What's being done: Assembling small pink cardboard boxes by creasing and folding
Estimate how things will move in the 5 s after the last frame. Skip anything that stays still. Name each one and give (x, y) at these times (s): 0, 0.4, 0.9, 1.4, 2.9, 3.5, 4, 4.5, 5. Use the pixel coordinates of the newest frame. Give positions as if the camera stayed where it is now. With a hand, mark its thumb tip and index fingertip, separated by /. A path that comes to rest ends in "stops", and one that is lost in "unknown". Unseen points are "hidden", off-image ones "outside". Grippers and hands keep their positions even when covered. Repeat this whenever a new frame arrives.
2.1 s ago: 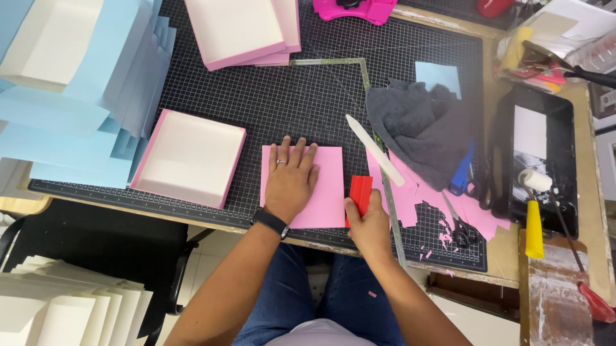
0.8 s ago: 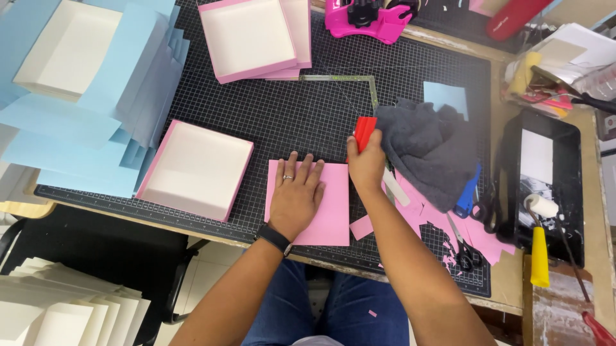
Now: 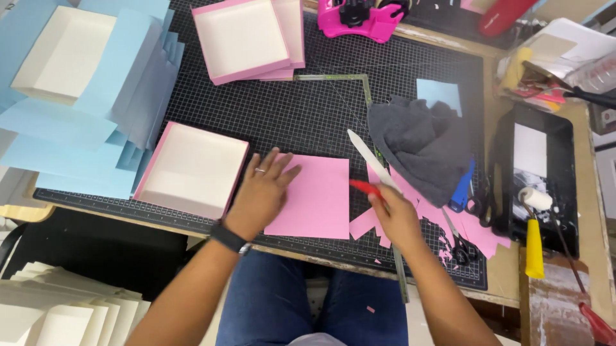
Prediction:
red plastic scraper: (366, 188) (350, 179) (381, 220) (367, 215) (366, 213) (366, 205) (365, 175) (366, 152) (351, 165)
left hand: (285, 193)/(300, 169) (326, 180)/(323, 155) (323, 185)/(319, 160) stops
right hand: (366, 196)/(368, 186) (364, 187)/(355, 173) (369, 225)/(374, 220) (357, 213)/(362, 216) (357, 214)/(367, 213) (357, 206)/(365, 205) (355, 176)/(365, 176) (355, 153)/(365, 154) (358, 172)/(355, 163)

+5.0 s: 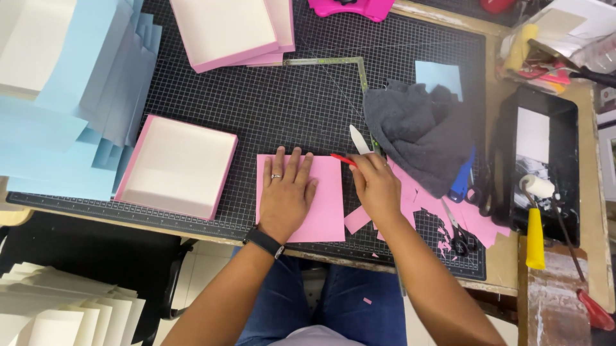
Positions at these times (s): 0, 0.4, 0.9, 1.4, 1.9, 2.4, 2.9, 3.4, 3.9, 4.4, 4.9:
red plastic scraper: (345, 160) (340, 199) (337, 165) (382, 221) (361, 212) (360, 205) (360, 168) (359, 139) (362, 130) (360, 139) (360, 132)
right hand: (351, 167)/(348, 157) (356, 209)/(341, 193) (350, 173)/(339, 160) (375, 230)/(377, 218) (354, 213)/(361, 210) (355, 207)/(363, 202) (353, 169)/(363, 166) (351, 141)/(361, 138) (354, 131)/(364, 129) (352, 140)/(361, 138) (351, 133)/(362, 131)

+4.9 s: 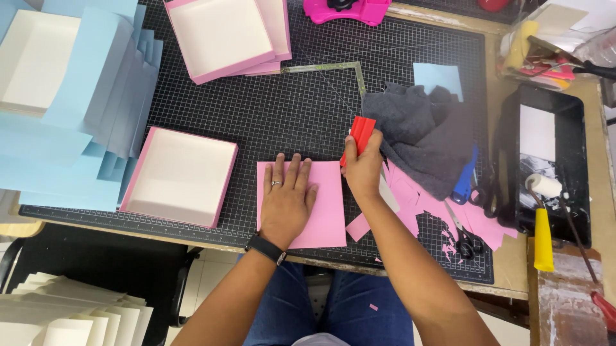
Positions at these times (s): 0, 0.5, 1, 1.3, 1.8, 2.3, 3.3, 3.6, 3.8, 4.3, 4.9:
pink cardboard box lid: (300, 204) (301, 203) (301, 204) (301, 203) (301, 203) (301, 204) (302, 204) (300, 207) (299, 215) stops
red plastic scraper: (359, 136) (359, 131) (343, 197) (341, 155) (380, 230) (351, 164) (340, 163) (381, 147) (416, 164) (417, 175) (417, 175)
white bone folder: (388, 192) (388, 192) (388, 192) (388, 192) (388, 192) (388, 192) (388, 192) (388, 192) (388, 192) (418, 203) (384, 270)
left hand: (316, 187)/(308, 161) (316, 187)/(308, 161) (317, 186)/(308, 161) (316, 187)/(308, 161) (315, 186)/(308, 161) (317, 187)/(309, 162) (317, 187)/(309, 161) (317, 191)/(312, 164) (320, 207)/(326, 180) (311, 228)/(311, 198) (310, 229)/(316, 204)
right hand: (350, 138)/(361, 135) (355, 135)/(360, 130) (344, 203)/(341, 189) (341, 161)/(342, 146) (377, 232)/(378, 219) (345, 169)/(350, 155) (356, 162)/(342, 157) (385, 154)/(385, 138) (420, 165)/(427, 147) (392, 189)/(394, 190) (371, 232)/(368, 209)

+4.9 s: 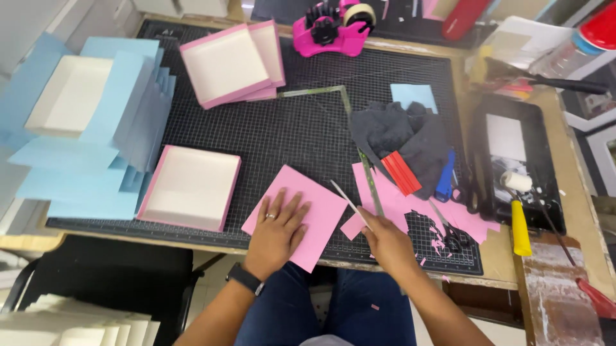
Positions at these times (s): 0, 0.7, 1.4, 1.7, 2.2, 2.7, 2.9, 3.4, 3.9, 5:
pink cardboard box lid: (295, 216) (295, 218) (292, 225) (291, 245) (300, 247) (256, 190) (259, 198) (265, 197) (294, 198) (425, 88)
white bone folder: (350, 204) (294, 151) (289, 181) (309, 198) (268, 207) (324, 244) (338, 248) (343, 231) (421, 196) (402, 204)
left hand: (306, 227)/(311, 204) (304, 229)/(311, 210) (273, 259)/(256, 248) (279, 250)/(266, 232) (295, 259)/(284, 235) (248, 204)/(240, 191) (254, 206)/(248, 195) (265, 208)/(251, 194) (293, 231)/(279, 211) (241, 208)/(230, 175)
right hand: (363, 229)/(359, 209) (338, 148)/(320, 149) (328, 196)/(323, 188) (355, 213)/(349, 190) (362, 199)/(333, 175) (353, 258)/(358, 224) (351, 266)/(364, 233) (356, 259)/(361, 229) (426, 227)/(435, 204) (434, 96)/(441, 92)

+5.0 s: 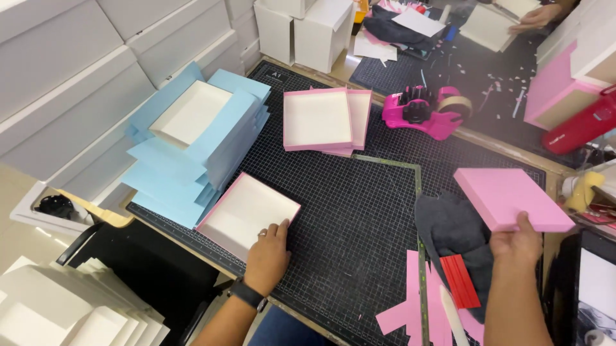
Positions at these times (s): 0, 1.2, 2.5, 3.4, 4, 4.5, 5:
pink cardboard box lid: (248, 216) (321, 269) (325, 261) (318, 262) (323, 269) (326, 275) (326, 275)
red plastic scraper: (460, 281) (460, 281) (425, 284) (381, 328) (409, 320) stops
left hand: (286, 255)/(287, 220) (361, 301)/(346, 281) (365, 290)/(358, 275) (365, 289)/(355, 277) (366, 284)/(371, 257) (368, 276)/(370, 252) (368, 276)/(369, 251)
right hand: (520, 210)/(531, 207) (504, 214)/(499, 216) (434, 297)/(431, 290) (389, 341)/(398, 321) (502, 341)/(527, 335) outside outside

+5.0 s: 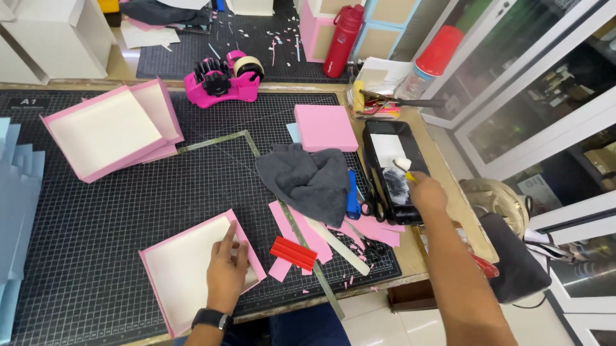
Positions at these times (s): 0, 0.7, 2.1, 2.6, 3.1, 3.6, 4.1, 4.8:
pink cardboard box lid: (200, 270) (208, 266) (216, 270) stops
glue roller with yellow handle: (411, 178) (309, 231) (237, 224) (241, 220) (285, 261) (290, 265) (306, 268) (307, 266)
left hand: (244, 245)/(235, 223) (206, 207)/(203, 189) (182, 189)/(190, 186) (166, 190)/(174, 183) (177, 188)/(192, 174) (186, 190)/(201, 174) stops
right hand: (409, 180)/(411, 174) (326, 256)/(324, 253) (246, 238)/(235, 222) (253, 236)/(242, 219) (299, 278)/(285, 257) (304, 283)/(290, 260) (321, 283)/(308, 262) (321, 281)/(307, 261)

